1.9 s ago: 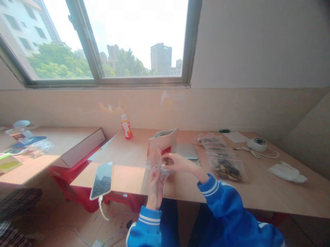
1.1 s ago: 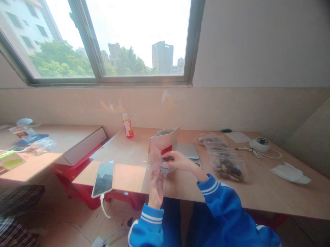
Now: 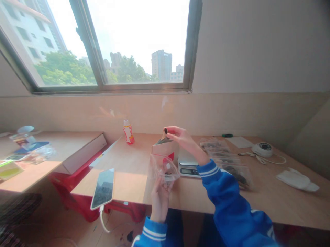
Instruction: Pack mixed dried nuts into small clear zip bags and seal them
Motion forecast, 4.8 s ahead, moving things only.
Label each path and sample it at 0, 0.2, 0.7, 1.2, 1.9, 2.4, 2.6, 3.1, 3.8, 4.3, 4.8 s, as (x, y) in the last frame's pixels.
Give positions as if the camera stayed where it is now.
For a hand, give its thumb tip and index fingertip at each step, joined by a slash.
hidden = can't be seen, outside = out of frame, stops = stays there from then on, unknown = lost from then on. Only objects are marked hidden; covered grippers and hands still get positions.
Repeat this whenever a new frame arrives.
small clear zip bag: (164, 170) (164, 170) (164, 171) (165, 170) (168, 169) (173, 168) (171, 170) (164, 166) (167, 166) (180, 169) (175, 191)
bunch of dried nut pieces: hidden hidden hidden hidden hidden hidden (178, 171) (183, 146) hidden hidden hidden
left hand: (160, 176)/(162, 168) (161, 175)/(162, 167) (160, 176)/(161, 168) (162, 181)/(162, 170) (168, 179)/(166, 176) (170, 177)/(171, 177) (169, 179)/(170, 178) (163, 176)/(164, 176) (165, 177)/(166, 175) (170, 182)/(170, 176) (162, 174)/(165, 176)
right hand: (166, 134)/(164, 129) (165, 139)/(162, 134) (166, 140)/(161, 136) (175, 141)/(168, 137) (173, 182)/(166, 174) unknown

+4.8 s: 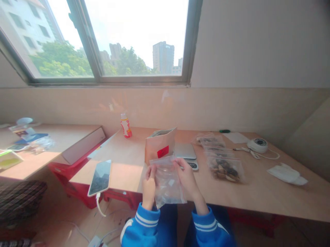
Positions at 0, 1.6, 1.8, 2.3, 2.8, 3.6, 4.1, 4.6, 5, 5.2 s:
small clear zip bag: (167, 181) (133, 171) stops
small clear zip bag: (226, 169) (213, 165) (200, 169) (174, 169) (170, 171) (187, 167) (180, 169) (176, 166) stops
right hand: (174, 161)/(172, 162) (224, 159)/(223, 157) (210, 160)/(209, 158) (178, 166)/(177, 168) (176, 168)/(176, 172) (198, 157)/(198, 158) (192, 161)/(195, 157) (187, 163)/(183, 158) (179, 168)/(178, 158) (177, 169)/(177, 158)

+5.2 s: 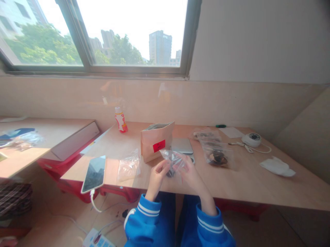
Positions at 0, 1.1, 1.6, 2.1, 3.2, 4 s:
small clear zip bag: (173, 163) (173, 169) (174, 164) (173, 163) (164, 159) (162, 161)
bunch of dried nut pieces: hidden hidden hidden (175, 161) (172, 120) hidden
left hand: (171, 165)/(169, 160) (170, 166)/(171, 163) (168, 163)/(170, 158) (168, 163)/(168, 158) (158, 162)/(159, 157) (154, 161)/(156, 155)
right hand: (174, 165)/(174, 154) (177, 166)/(175, 158) (176, 159)/(176, 157) (177, 157)/(179, 156) (174, 121)/(176, 119) (165, 127)/(159, 127)

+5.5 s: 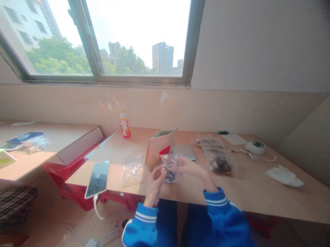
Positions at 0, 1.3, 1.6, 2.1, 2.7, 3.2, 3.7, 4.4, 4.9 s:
small clear zip bag: (171, 169) (162, 160) (164, 159) (168, 165) (163, 163) (159, 160) (148, 161) stops
bunch of dried nut pieces: hidden hidden hidden hidden (167, 161) (173, 148) (164, 129) (165, 135) (167, 125)
left hand: (166, 172)/(164, 167) (160, 171)/(157, 161) (162, 169)/(159, 161) (162, 170)/(160, 165) (157, 169)/(156, 163) (154, 167)/(152, 164) (146, 170)/(144, 166) stops
right hand: (171, 169)/(167, 166) (172, 133)/(172, 131) (172, 152)/(168, 153) (167, 166)/(162, 164) (165, 162)/(164, 161) (174, 146)/(173, 141) (164, 130)/(162, 127) (163, 133)/(155, 132) (162, 126)/(159, 119)

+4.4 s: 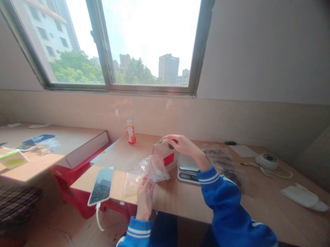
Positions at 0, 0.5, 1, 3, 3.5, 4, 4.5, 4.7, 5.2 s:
small clear zip bag: (153, 170) (154, 171) (143, 166) (139, 174) stops
small clear zip bag: (231, 177) (231, 177) (231, 177) (231, 177) (231, 177) (231, 177) (229, 176) (228, 176) (192, 172)
bunch of dried nut pieces: (172, 143) (174, 134) hidden (189, 141) (178, 135) hidden hidden hidden hidden
left hand: (150, 179)/(147, 175) (150, 179)/(148, 175) (139, 177)/(138, 173) (146, 172)/(144, 165) (157, 184)/(162, 181) (162, 186)/(166, 187) (172, 188)/(177, 190) (175, 187)/(179, 191) (199, 176)/(202, 182)
right hand: (170, 142)/(162, 140) (169, 134)/(166, 128) (185, 164)/(181, 163) (178, 140)/(175, 139) (178, 136)/(170, 126) (197, 146)/(188, 140) unknown

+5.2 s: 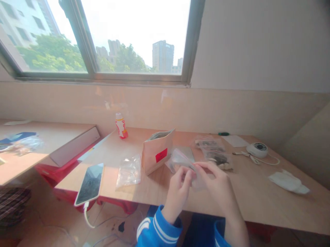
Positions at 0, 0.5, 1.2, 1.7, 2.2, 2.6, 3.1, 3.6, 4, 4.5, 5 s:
small clear zip bag: (183, 167) (170, 172) (190, 179) (175, 175) (173, 176) (164, 167) (160, 168) (159, 168) (154, 166) stops
bunch of dried nut pieces: hidden hidden hidden hidden hidden (170, 168) (167, 169) (173, 134) (157, 133) (158, 135) hidden
left hand: (190, 171)/(194, 176) (178, 176)/(180, 185) (174, 177)/(182, 170) (165, 173)/(171, 165) (167, 174)/(170, 166) (158, 170)/(163, 161) (160, 173)/(163, 162) (155, 173)/(158, 160) (149, 171)/(152, 160) (148, 172)/(150, 162) (147, 174)/(149, 163)
right hand: (198, 166)/(195, 167) (178, 176)/(180, 179) (205, 167)/(205, 168) (186, 175)/(182, 171) (173, 178)/(170, 172) (173, 162)/(173, 160) (171, 164)/(166, 164) (177, 133)/(178, 128) (161, 133)/(158, 132) (164, 133)/(164, 135) (164, 136)/(160, 133)

